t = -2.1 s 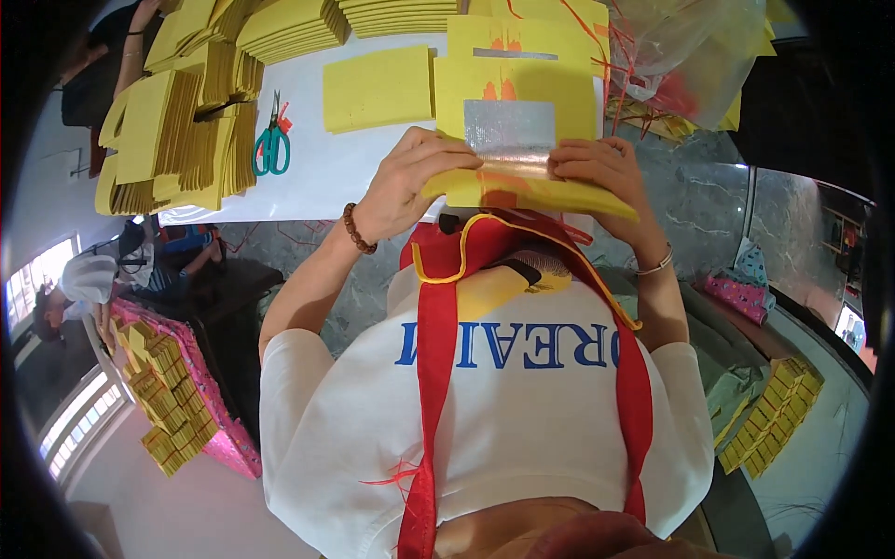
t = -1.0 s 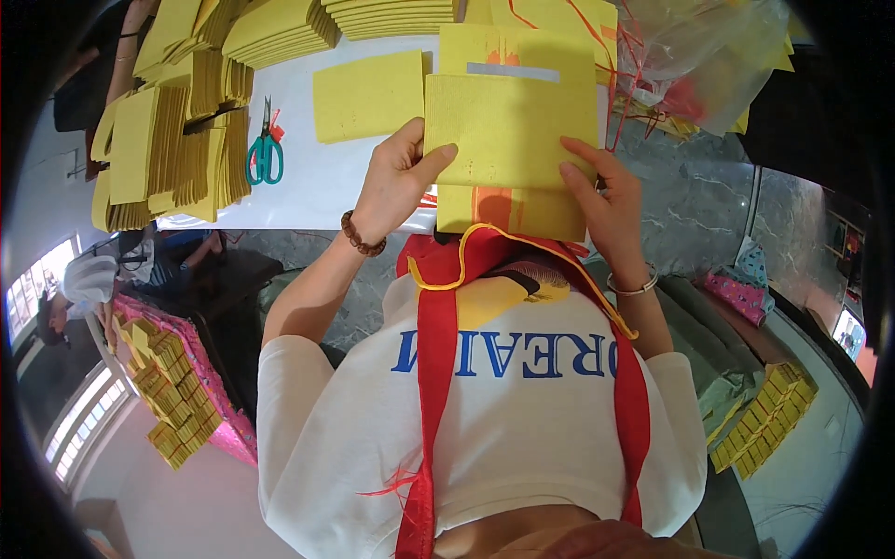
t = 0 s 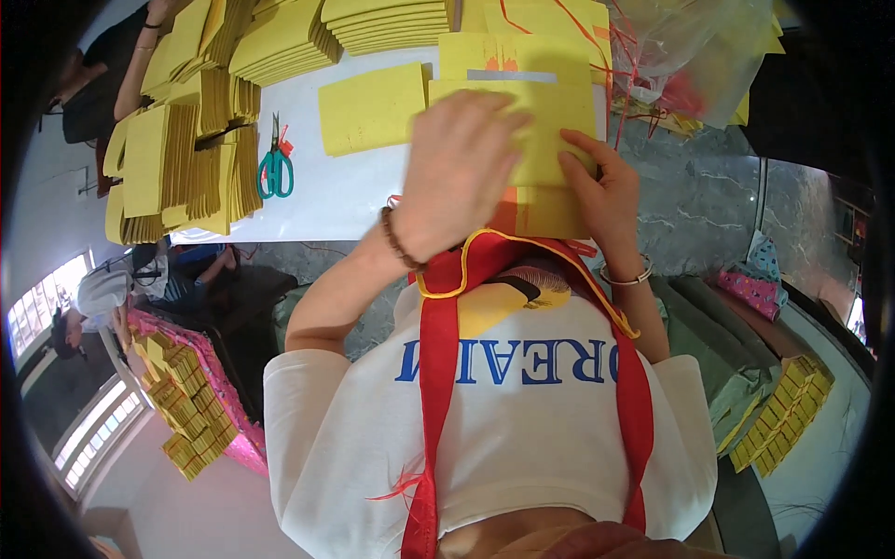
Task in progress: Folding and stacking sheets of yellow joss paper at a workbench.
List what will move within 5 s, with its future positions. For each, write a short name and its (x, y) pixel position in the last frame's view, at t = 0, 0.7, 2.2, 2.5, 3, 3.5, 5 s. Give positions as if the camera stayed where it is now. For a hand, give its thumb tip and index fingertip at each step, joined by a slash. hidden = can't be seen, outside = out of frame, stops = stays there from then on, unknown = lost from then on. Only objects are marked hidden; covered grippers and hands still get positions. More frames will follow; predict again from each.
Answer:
yellow joss paper with silver foil: (531, 134) (511, 137) (527, 119) (515, 127) (368, 94) (378, 113) (366, 99)
yellow joss paper with silver foil: (513, 56) (513, 56) (513, 56) (513, 56) (513, 56) (513, 56) (513, 135)
left hand: (509, 153)/(510, 106) (526, 171)/(537, 123) (497, 189)/(509, 144) (512, 176)/(545, 143) (368, 126)/(371, 81) (376, 133)/(386, 101) (477, 223)/(496, 192)
right hand: (564, 159)/(566, 135) (523, 211)/(531, 155) (493, 218)/(502, 158) (541, 214)/(555, 154) (566, 187)/(613, 123) (554, 186)/(579, 131) (559, 179)/(551, 165)

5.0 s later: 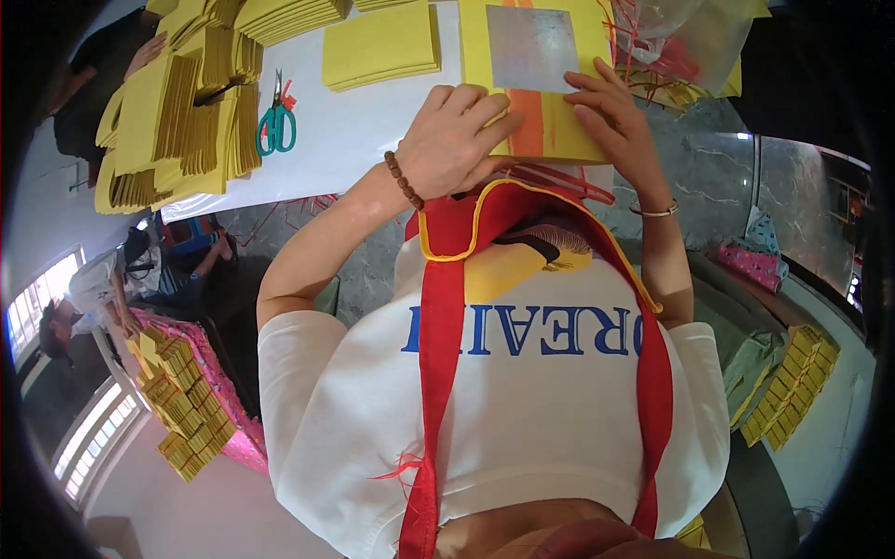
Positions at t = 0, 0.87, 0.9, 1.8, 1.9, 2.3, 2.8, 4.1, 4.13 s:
yellow joss paper with silver foil: (534, 63) (539, 69) (539, 69) (535, 63) (538, 61) (541, 66) (542, 91) (540, 62) (537, 70)
left hand: (500, 153)/(520, 118) (499, 120)/(500, 123) (499, 117)/(500, 122) (494, 106)/(494, 113) (504, 114)/(503, 117) (470, 97)/(513, 73) (477, 141)/(500, 119) (467, 43)/(449, 22) (481, 49)/(466, 22)
right hand: (579, 111)/(569, 100) (631, 93)/(573, 91) (632, 93)/(573, 90) (585, 120)/(573, 92) (583, 117)/(576, 93) (590, 113)/(584, 81) (591, 156)/(581, 130) (584, 91)/(586, 70) (583, 92)/(586, 70)

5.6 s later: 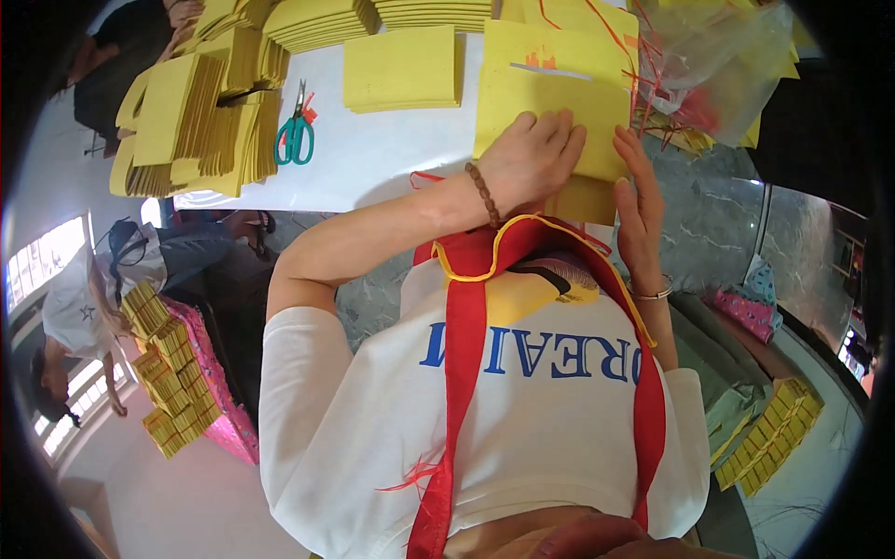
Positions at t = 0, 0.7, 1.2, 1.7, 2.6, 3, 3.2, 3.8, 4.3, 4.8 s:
yellow joss paper with silver foil: (552, 119) (412, 69) (413, 71) (398, 64) stops
yellow joss paper with silver foil: (555, 49) (555, 49) (555, 49) (555, 49) (552, 127) (551, 121) (554, 114) (552, 158) (552, 132) (548, 126)
left hand: (549, 163)/(579, 127) (398, 92)/(416, 63) (421, 114)/(419, 66) (479, 135)/(493, 99) (515, 184)/(510, 178) (511, 165)/(508, 169) (514, 160)/(513, 157) (485, 180)/(520, 158) (494, 150)/(491, 141) (497, 135)/(501, 126)
right hand: (616, 183)/(619, 139) (589, 183)/(591, 146) (592, 185)/(592, 151) (591, 177)/(589, 153) (628, 171)/(589, 160) (619, 187)/(595, 159) (594, 174)/(598, 142) (593, 200)/(598, 166) (587, 182)/(591, 158) (586, 162)/(597, 131)

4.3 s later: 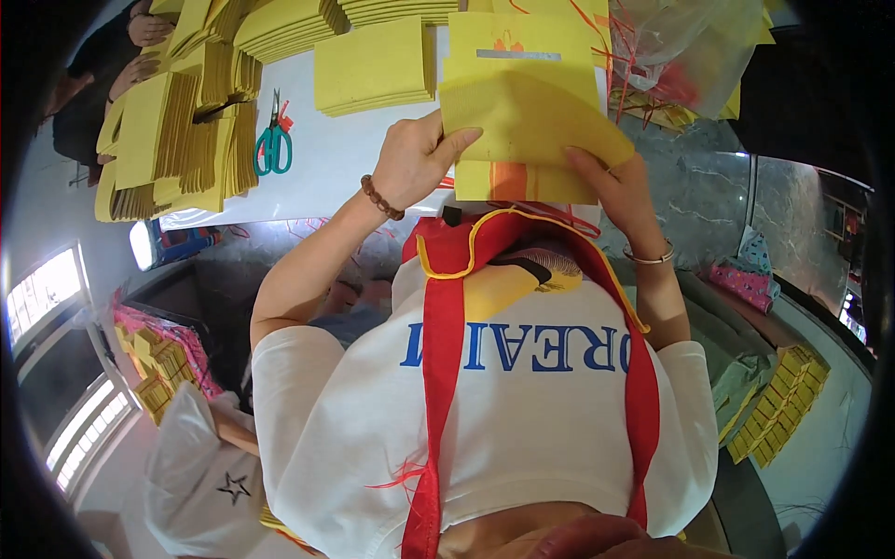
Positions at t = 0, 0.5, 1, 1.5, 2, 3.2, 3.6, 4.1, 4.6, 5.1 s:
yellow joss paper with silver foil: (529, 115) (524, 107) (524, 108) (524, 105) (525, 102) (405, 42) (378, 66) (381, 69) (370, 70) (370, 70)
yellow joss paper with silver foil: (520, 34) (520, 34) (520, 34) (520, 34) (520, 34) (520, 34) (520, 34) (520, 34) (520, 34) (523, 110)
left hand: (471, 137)/(467, 130) (473, 122)/(477, 114) (474, 119)/(474, 114) (463, 102)/(449, 88) (539, 162)/(560, 110) (392, 67)/(418, 29) (364, 86)/(381, 54) (391, 104)/(385, 61) (403, 97)/(400, 55) (496, 188)/(503, 167)
right hand: (569, 162)/(570, 137) (566, 142)/(574, 110) (566, 137)/(572, 110) (565, 132)/(571, 108) (564, 131)/(573, 105) (609, 158)/(602, 123) (589, 155)/(580, 132) (573, 157)/(570, 131) (555, 163)/(552, 136) (564, 157)/(552, 138)

